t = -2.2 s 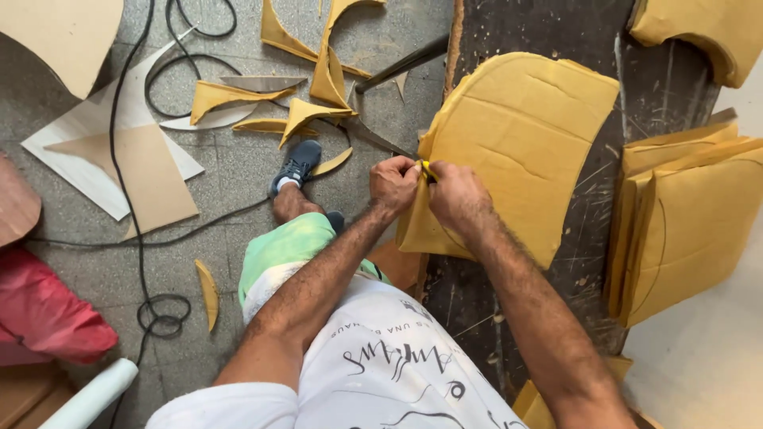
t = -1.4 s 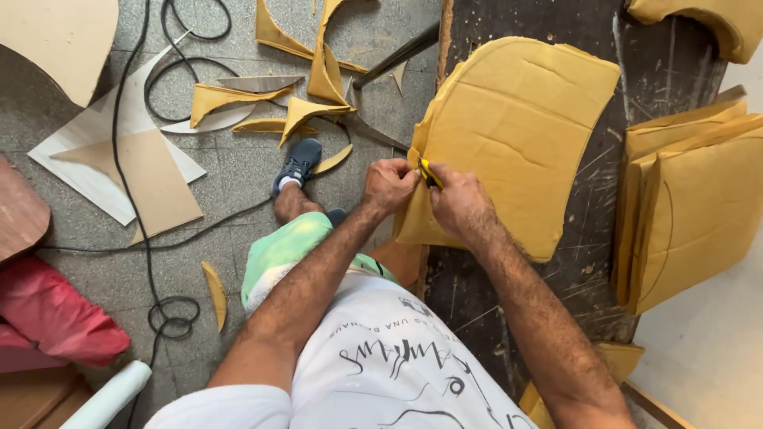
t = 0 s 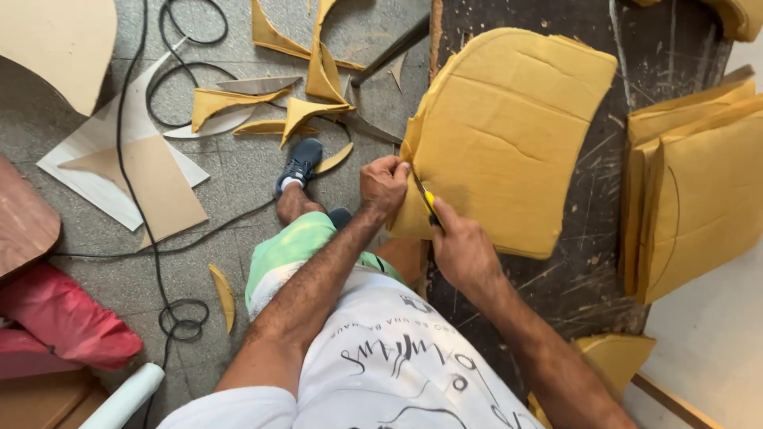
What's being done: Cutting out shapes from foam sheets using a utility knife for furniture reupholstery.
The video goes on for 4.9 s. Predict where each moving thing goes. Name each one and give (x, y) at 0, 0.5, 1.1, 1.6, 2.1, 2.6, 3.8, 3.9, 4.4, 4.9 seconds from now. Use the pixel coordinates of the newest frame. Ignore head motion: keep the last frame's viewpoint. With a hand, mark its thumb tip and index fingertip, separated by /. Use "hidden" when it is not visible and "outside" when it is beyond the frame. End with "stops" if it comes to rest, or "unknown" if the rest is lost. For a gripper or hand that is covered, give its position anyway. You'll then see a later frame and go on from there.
yellow utility knife: (429, 201) (420, 195) (436, 208) (421, 208) (445, 252) (409, 171) (420, 217) (416, 201) (453, 242) (435, 190)
yellow foam offcut strip: (404, 212) (402, 202) (399, 187) (396, 183) (396, 178) (391, 169) (382, 168) (386, 164) (382, 126) (386, 110)
left hand: (405, 165)/(408, 170) (401, 158)/(402, 165) (403, 168)/(394, 187) (395, 150)/(389, 170) (386, 127)/(384, 150) (383, 133)/(380, 155) (363, 120)/(365, 142) (368, 120)/(369, 141) (367, 71)/(361, 92) (416, 126)/(396, 128)
right hand: (433, 221)/(428, 197) (426, 225)/(422, 197) (439, 236)/(442, 205) (426, 236)/(422, 200) (448, 275)/(447, 247) (416, 211)/(411, 176) (433, 247)/(424, 215) (428, 239)/(420, 205) (457, 269)/(462, 246) (435, 216)/(441, 186)

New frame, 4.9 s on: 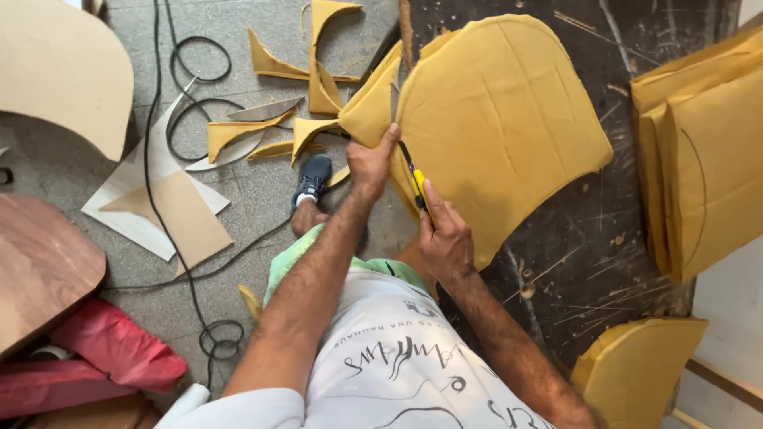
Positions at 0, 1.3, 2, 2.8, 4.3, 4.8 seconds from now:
yellow utility knife: (420, 186) (408, 187) (415, 207) (446, 228) (404, 191) (427, 223)
yellow foam offcut strip: (367, 114) (410, 100) (413, 103) (384, 143) (329, 140) (330, 135)
left hand: (398, 126)/(381, 131) (403, 124)/(395, 108) (402, 129)/(397, 112) (393, 177)/(390, 174) (384, 183)/(419, 151) (378, 191)/(417, 150)
right hand: (423, 212)/(424, 181) (415, 214)/(413, 181) (422, 242)/(416, 221) (449, 250)/(453, 223) (416, 225)/(401, 192) (437, 255)/(425, 224)

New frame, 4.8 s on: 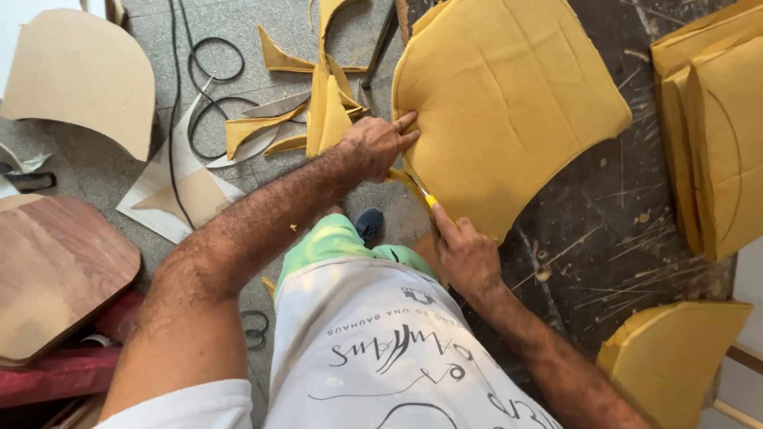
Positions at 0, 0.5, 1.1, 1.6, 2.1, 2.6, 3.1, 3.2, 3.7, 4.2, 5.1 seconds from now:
yellow utility knife: (430, 203) (420, 194) (443, 223) (486, 257) (467, 235) (451, 225) (419, 182) (414, 174) (408, 172) (428, 205) (477, 131)
yellow foam offcut strip: (330, 119) (330, 116) (330, 109) (326, 142) (425, 196) (414, 179) (403, 162) (402, 163) (397, 165) (404, 180) (396, 188)
left hand: (381, 173)/(419, 129) (381, 175)/(418, 130) (376, 171)/(417, 131) (381, 166)/(409, 139) (421, 200)/(420, 182) (403, 150)/(404, 147) (395, 159)/(416, 138) (393, 161)/(415, 136) (399, 166)/(416, 137) (393, 179)/(415, 140) (383, 206)/(386, 196)
right hand: (442, 235)/(429, 204) (436, 230)/(424, 199) (452, 251)/(444, 228) (487, 284)/(491, 261) (471, 263)/(478, 237) (453, 246)/(458, 218) (430, 213)/(421, 186) (424, 208)/(414, 178) (419, 210)/(412, 177) (433, 235)/(428, 206) (472, 160)/(484, 133)

